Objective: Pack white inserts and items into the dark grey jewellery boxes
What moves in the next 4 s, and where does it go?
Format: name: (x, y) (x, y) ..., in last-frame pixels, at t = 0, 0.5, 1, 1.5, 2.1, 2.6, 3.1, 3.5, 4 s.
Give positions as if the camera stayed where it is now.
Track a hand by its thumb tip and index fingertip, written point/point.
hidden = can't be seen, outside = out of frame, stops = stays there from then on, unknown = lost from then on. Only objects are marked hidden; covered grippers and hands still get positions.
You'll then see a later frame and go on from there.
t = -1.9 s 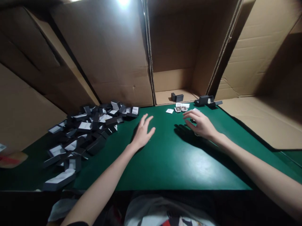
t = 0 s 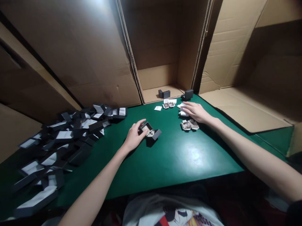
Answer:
dark grey hinged jewellery box: (151, 132) (145, 134) (146, 134) (151, 133) (151, 132) (149, 132) (155, 135) (155, 137) (158, 137)
thin white lining insert: (182, 106) (179, 108) (178, 110) (159, 117) (166, 138) (163, 134) (155, 135) (156, 139) (157, 138)
left hand: (148, 130)/(146, 121) (144, 126)/(142, 123) (145, 128)/(143, 123) (146, 127)/(144, 122) (145, 128)/(140, 119) (145, 128)/(140, 119) (150, 133)/(151, 126) (152, 133)/(154, 128) (154, 134)/(156, 129)
right hand: (184, 110)/(180, 108) (181, 113)/(178, 112) (180, 114)/(180, 113) (174, 125)/(164, 118) (174, 138)/(167, 144) (169, 136)/(165, 138) (165, 135)/(160, 136) (165, 139)/(159, 142) (165, 138)/(160, 140)

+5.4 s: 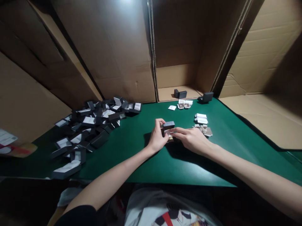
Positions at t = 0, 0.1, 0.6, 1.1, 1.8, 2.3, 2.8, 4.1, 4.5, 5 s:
dark grey hinged jewellery box: (169, 131) (170, 131) (167, 129) (163, 132) (156, 126) (157, 126) (156, 125) (156, 125) (160, 125) (158, 127)
thin white lining insert: (168, 132) (169, 132) (167, 130) (164, 134) (155, 126) (156, 126) (156, 125) (156, 126) (160, 126) (158, 127)
small square white card: (173, 107) (173, 107) (173, 107) (173, 107) (173, 107) (170, 109) (170, 126) stops
folded white pad insert: (201, 119) (201, 119) (201, 119) (201, 119) (201, 119) (201, 119) (201, 119) (182, 121) (179, 123) (174, 127)
left hand: (167, 134)/(165, 124) (167, 135)/(165, 124) (163, 136)/(167, 124) (160, 132)/(162, 126) (157, 129)/(155, 116) (154, 129)/(153, 114) (156, 128)/(154, 114) (155, 121)/(151, 113) (157, 126)/(154, 115) (157, 131)/(159, 120)
right hand: (182, 135)/(171, 135) (182, 135)/(171, 135) (179, 137)/(169, 136) (175, 140)/(165, 139) (200, 111)/(199, 112) (174, 108)/(174, 107) (176, 124)/(175, 123) (182, 122)/(180, 118) (179, 126)/(178, 121) (178, 131)/(175, 125)

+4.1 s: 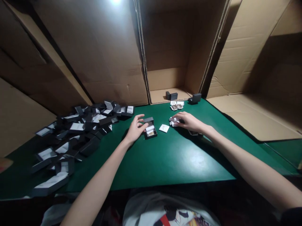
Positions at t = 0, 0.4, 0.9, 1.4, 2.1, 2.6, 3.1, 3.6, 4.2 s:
dark grey hinged jewellery box: (150, 128) (153, 127) (152, 130) (153, 129) (154, 131) (158, 131) stops
thin white lining insert: (150, 129) (153, 128) (152, 130) (153, 130) (154, 131) (158, 132) (157, 131) (159, 132) (160, 133)
folded white pad insert: (175, 122) (172, 124) (167, 128) (162, 132) (165, 126) hidden hidden hidden hidden
left hand: (148, 124)/(144, 116) (150, 129)/(146, 118) (151, 133)/(152, 123) (153, 135)/(153, 126) (153, 131)/(149, 121) (157, 134)/(155, 125) (157, 133)/(156, 126) (158, 133)/(156, 125) (160, 137)/(158, 124)
right hand: (175, 124)/(172, 119) (172, 127)/(171, 123) (171, 132)/(168, 126) (166, 136)/(162, 131) (166, 131)/(165, 130) (164, 130)/(163, 132) (161, 131)/(162, 132) (164, 135)/(165, 132) (165, 133)/(160, 129)

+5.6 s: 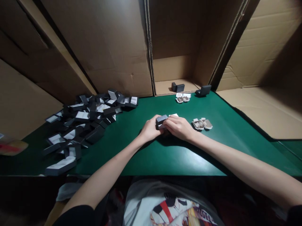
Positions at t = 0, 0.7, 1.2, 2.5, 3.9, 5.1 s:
dark grey hinged jewellery box: (162, 123) (160, 122) (160, 123) (155, 121) (164, 119) (166, 121)
thin white lining insert: (161, 126) (159, 124) (159, 125) (155, 121) hidden hidden
folded white pad insert: (174, 116) (174, 116) (174, 116) (177, 114) (168, 124) (163, 125)
left hand: (162, 130)/(163, 120) (162, 129)/(159, 120) (158, 129)/(159, 120) (153, 121)/(151, 114) (162, 124)/(159, 115) (162, 128)/(163, 126)
right hand: (166, 125)/(168, 127) (166, 128)/(164, 130) (168, 127)/(162, 128) (176, 117)/(177, 113) (170, 127)/(167, 125) (168, 125)/(168, 125)

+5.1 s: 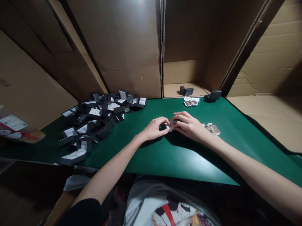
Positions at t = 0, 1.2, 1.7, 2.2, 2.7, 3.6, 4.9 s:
dark grey hinged jewellery box: (174, 123) (175, 122) (174, 122) (174, 122) (174, 121) (174, 121) (171, 116)
folded white pad insert: (171, 126) (172, 125) (172, 125) (172, 124) (173, 125) (173, 126) (173, 120)
left hand: (169, 129)/(170, 127) (168, 127)/(172, 126) (168, 127)/(169, 130) (171, 131)/(172, 130) (170, 125)/(171, 122) (170, 124)/(170, 123) (170, 131)/(173, 120)
right hand: (176, 127)/(175, 127) (176, 126)/(177, 127) (174, 126)/(177, 127) (177, 125)/(177, 125) (175, 123)/(177, 122) (177, 120)/(177, 122) (179, 120)/(174, 116)

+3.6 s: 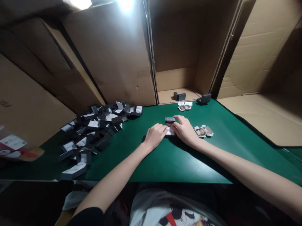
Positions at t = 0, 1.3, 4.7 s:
dark grey hinged jewellery box: (170, 127) (167, 122) (169, 123)
left hand: (167, 129)/(167, 129) (167, 136)/(169, 126) unknown
right hand: (173, 126)/(173, 127) (175, 125)/(170, 122) (183, 121)/(182, 121)

